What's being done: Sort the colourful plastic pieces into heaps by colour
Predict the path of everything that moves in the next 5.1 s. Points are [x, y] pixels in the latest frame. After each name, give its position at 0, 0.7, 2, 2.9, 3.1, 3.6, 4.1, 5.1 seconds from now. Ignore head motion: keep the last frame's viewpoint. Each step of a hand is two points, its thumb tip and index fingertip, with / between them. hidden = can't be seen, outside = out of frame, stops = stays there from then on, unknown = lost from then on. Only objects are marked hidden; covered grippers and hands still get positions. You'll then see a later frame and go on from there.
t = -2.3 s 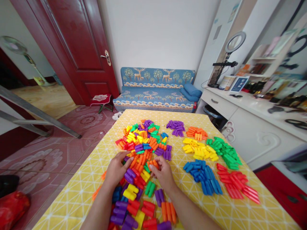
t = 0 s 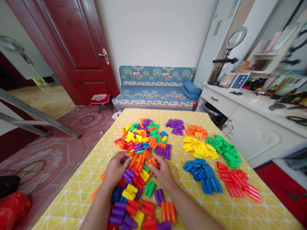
orange plastic piece: [153, 164] [153, 164] [153, 164] [163, 145] [172, 126] [168, 125] [194, 125] hidden
right hand: [150, 164]/[151, 163] [149, 165]/[151, 164] [149, 164]/[151, 164] [163, 145]/[164, 142] [171, 126]/[174, 123] [169, 127]/[167, 126] [193, 124]/[194, 123] [174, 130]/[172, 129]

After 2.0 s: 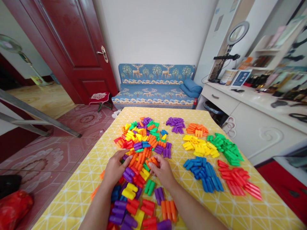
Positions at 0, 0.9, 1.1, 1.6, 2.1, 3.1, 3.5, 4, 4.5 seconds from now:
orange plastic piece: [153, 162] [164, 143] [172, 124] [169, 123] [195, 124] hidden hidden hidden hidden
orange plastic piece: [153, 141] [153, 141] [153, 141] [153, 141] [153, 141] [153, 141] [151, 144] [157, 144] [182, 131]
right hand: [149, 163]/[151, 162] [164, 143]/[164, 141] [172, 124]/[174, 121] [169, 125]/[167, 124] [194, 122]/[194, 122] [175, 129]/[172, 127] [154, 149]/[147, 142] [160, 143]/[160, 139] [182, 129]/[183, 127]

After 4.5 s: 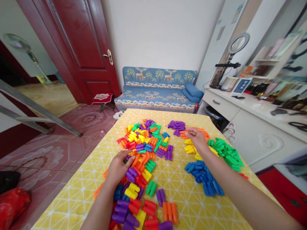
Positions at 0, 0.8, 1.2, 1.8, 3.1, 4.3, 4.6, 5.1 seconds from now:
orange plastic piece: [184, 134] [193, 132] [194, 130] [195, 130] hidden hidden hidden hidden
left hand: [134, 156]/[133, 151] [134, 156]/[133, 151] [134, 156]/[133, 151] [134, 156]/[133, 151] [137, 161]/[139, 153] [123, 167]/[117, 152] [133, 167]/[132, 157] [128, 126]/[129, 124]
right hand: [184, 132]/[185, 130] [195, 133]/[192, 131] [195, 131]/[192, 128] [161, 157]/[160, 147] [150, 168]/[148, 156] [159, 155]/[162, 146] [162, 154]/[160, 151] [164, 152]/[161, 152]

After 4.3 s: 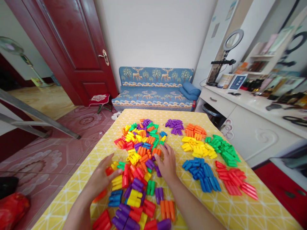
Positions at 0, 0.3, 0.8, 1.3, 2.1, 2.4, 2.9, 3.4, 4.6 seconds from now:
blue plastic piece: [115, 198] [115, 198] [115, 198] [115, 198] [115, 198] [114, 202] [113, 193] [114, 190] [150, 198]
pile of mixed-colour plastic pieces: [138, 170] [138, 170] [138, 167] [138, 168] [136, 174] [138, 174] [140, 164] [140, 163] [142, 159]
left hand: [120, 168]/[114, 153] [129, 167]/[129, 157] [125, 126]/[125, 125] [132, 138]/[133, 135] outside/[102, 201] outside/[113, 188] [113, 201]/[117, 184] [114, 196]/[115, 185] [151, 197]/[154, 192]
right hand: [156, 154]/[159, 145] [159, 153]/[157, 150] [161, 151]/[158, 151] [162, 150]/[160, 148] [164, 164]/[165, 155] outside/[161, 196] [159, 172]/[161, 155] [160, 172]/[160, 159] [150, 220]/[146, 190]

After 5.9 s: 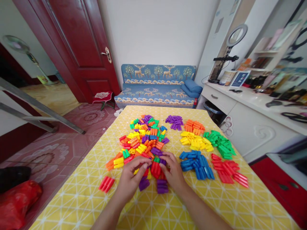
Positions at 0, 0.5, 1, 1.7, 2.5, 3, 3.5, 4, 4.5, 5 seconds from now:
blue plastic piece: [153, 137] [155, 139] [162, 157] [190, 168] [190, 171] hidden hidden hidden hidden hidden
left hand: [147, 164]/[151, 163] [154, 140]/[158, 138] [161, 158]/[165, 152] [159, 164]/[161, 161] [156, 163]/[160, 163] [156, 165]/[161, 164] [155, 149]/[155, 137] [143, 144]/[147, 140] [148, 140]/[149, 138] [149, 141]/[150, 137]
right hand: [162, 163]/[159, 158] [162, 164]/[159, 160] [165, 163]/[167, 151] [186, 171]/[185, 164] [191, 169]/[191, 168] [189, 162]/[186, 161] [161, 169]/[156, 166] stops

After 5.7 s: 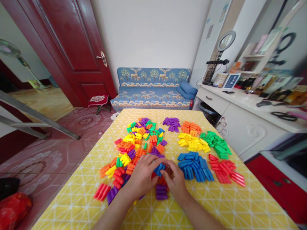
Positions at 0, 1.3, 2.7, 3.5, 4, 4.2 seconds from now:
blue plastic piece: [159, 169] [193, 158] hidden hidden hidden hidden
blue plastic piece: [161, 130] [161, 130] [153, 153] [200, 162] [199, 160] hidden
left hand: [155, 175]/[167, 161] [152, 162]/[151, 153] [144, 156]/[144, 151] stops
right hand: [163, 170]/[162, 162] [190, 154]/[188, 153] [153, 155]/[153, 155] [202, 159]/[197, 156] [193, 156]/[190, 154] [170, 153]/[166, 150]

